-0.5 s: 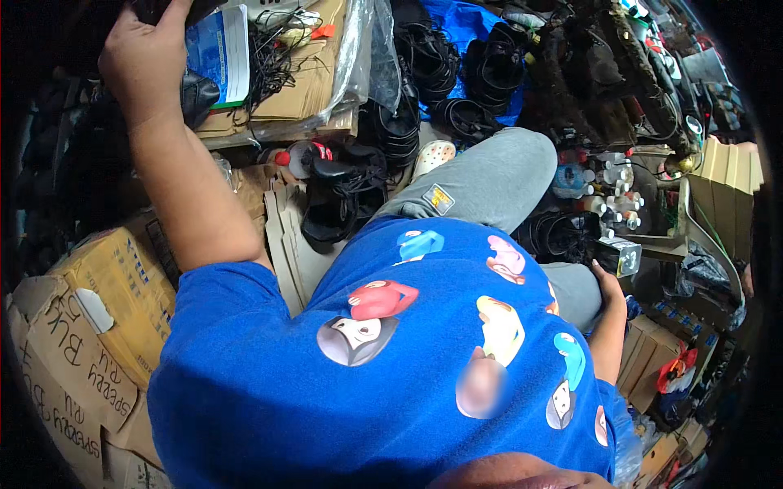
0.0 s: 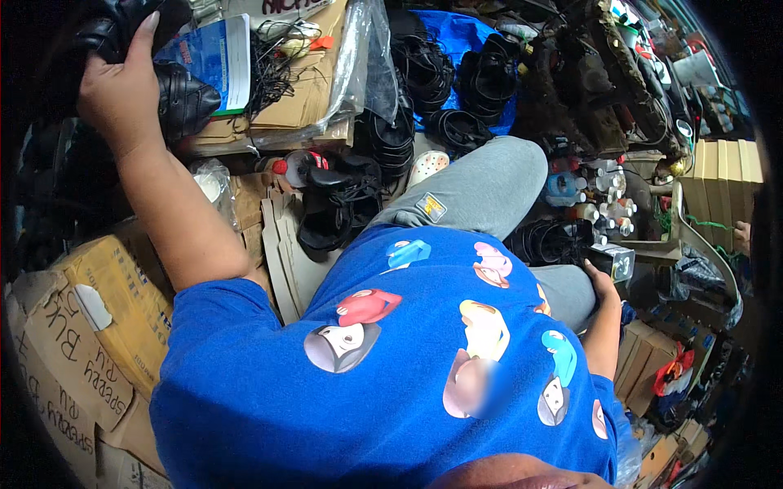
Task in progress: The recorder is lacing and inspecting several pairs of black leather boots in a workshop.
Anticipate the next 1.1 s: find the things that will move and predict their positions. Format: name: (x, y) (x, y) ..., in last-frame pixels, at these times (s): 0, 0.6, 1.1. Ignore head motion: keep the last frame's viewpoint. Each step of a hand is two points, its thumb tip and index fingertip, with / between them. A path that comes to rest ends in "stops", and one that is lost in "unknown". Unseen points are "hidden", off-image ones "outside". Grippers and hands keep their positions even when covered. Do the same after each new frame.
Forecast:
black leather boot upper: (120, 27) (99, 92) (37, 166)
left hand: (162, 13)/(125, 48) (114, 79)/(84, 99) (67, 138)/(44, 161)

